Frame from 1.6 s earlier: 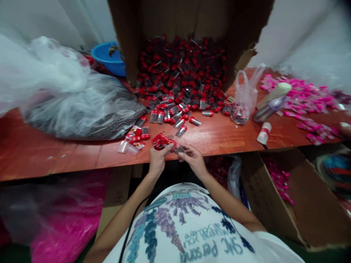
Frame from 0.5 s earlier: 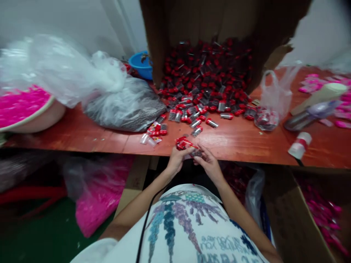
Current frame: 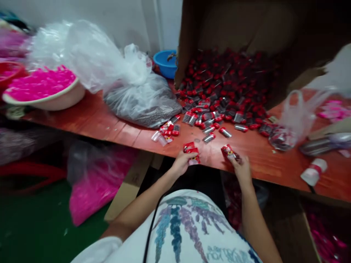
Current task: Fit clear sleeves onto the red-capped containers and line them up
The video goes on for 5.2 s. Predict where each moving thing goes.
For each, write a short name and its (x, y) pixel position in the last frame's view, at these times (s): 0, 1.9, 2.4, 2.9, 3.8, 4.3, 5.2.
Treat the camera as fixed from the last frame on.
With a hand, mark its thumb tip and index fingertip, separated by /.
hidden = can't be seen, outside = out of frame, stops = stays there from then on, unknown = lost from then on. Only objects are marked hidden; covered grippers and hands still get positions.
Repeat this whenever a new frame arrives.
bunch of red printed sleeves: (191, 153) (189, 143) (193, 140) (195, 140) (200, 140) (201, 141) (203, 143)
red-capped clear container: (209, 137) (205, 149) (206, 149) (210, 150) (216, 152) (220, 152) (224, 154)
left hand: (200, 155)/(198, 153) (197, 137)/(195, 139) (205, 146)/(202, 142) (207, 148)/(203, 144) (212, 150)/(208, 145) (211, 148)/(207, 143) (214, 150)/(209, 146)

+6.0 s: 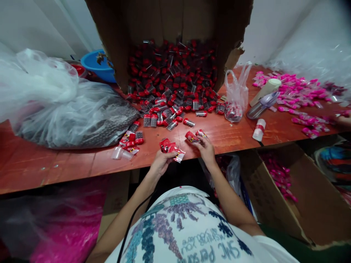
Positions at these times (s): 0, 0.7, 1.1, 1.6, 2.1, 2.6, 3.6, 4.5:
bunch of red printed sleeves: (171, 149) (160, 145) (155, 147) (155, 144) (155, 143) (156, 143) (158, 141) (172, 146)
red-capped clear container: (189, 123) (188, 123) (179, 135) (176, 147) (178, 146) (178, 149) (178, 149) (183, 148)
left hand: (179, 153)/(176, 147) (167, 142)/(164, 141) (161, 142)/(159, 142) (164, 140)/(160, 141) (165, 141)/(162, 141) (166, 141)/(162, 141) (172, 144)/(168, 141) (186, 153)/(183, 148)
right hand: (195, 143)/(195, 136) (190, 124)/(190, 119) (182, 136)/(179, 134) (180, 149)/(177, 145) (183, 150)/(180, 145) (184, 152)/(180, 147) (183, 153)/(181, 148) (188, 155)/(187, 144)

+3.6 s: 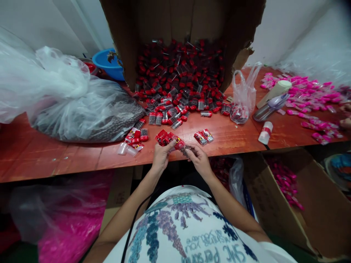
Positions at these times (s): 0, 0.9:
bunch of red printed sleeves: (163, 138) (176, 144)
left hand: (176, 141)/(173, 138) (190, 152)/(187, 147)
right hand: (187, 151)/(185, 146) (192, 154)/(191, 142)

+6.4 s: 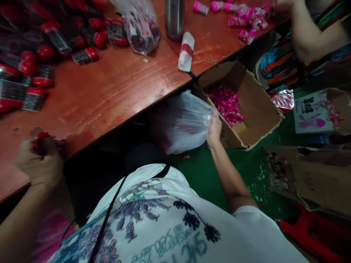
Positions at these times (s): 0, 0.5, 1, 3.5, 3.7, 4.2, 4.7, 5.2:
bunch of red printed sleeves: hidden (41, 150) (67, 135) hidden hidden hidden (157, 132) (130, 136)
translucent plastic bag of red containers: (181, 123) (194, 130) hidden hidden hidden hidden (182, 128) (182, 137)
red-capped container with printed sleeve: hidden hidden hidden (191, 168) (191, 168) (201, 163) hidden hidden
right hand: (215, 114)/(210, 114) (242, 126)/(236, 125) unknown

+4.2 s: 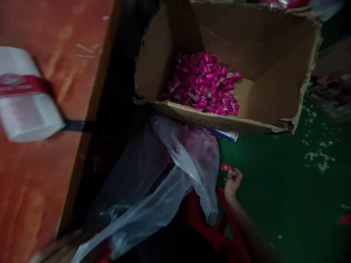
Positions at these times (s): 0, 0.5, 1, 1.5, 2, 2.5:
translucent plastic bag of red containers: hidden (164, 197) outside outside outside hidden
right hand: (231, 170)/(235, 167) (181, 175)/(178, 159) unknown

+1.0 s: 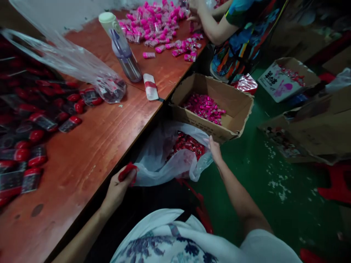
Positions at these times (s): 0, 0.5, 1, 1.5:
bunch of red printed sleeves: (128, 173) (150, 194) (178, 192) (184, 178)
translucent plastic bag of red containers: (174, 153) (175, 172) (188, 176) hidden
left hand: (139, 173)/(141, 172) (157, 193)/(159, 193) (188, 195)/(189, 195) (184, 180)/(188, 180)

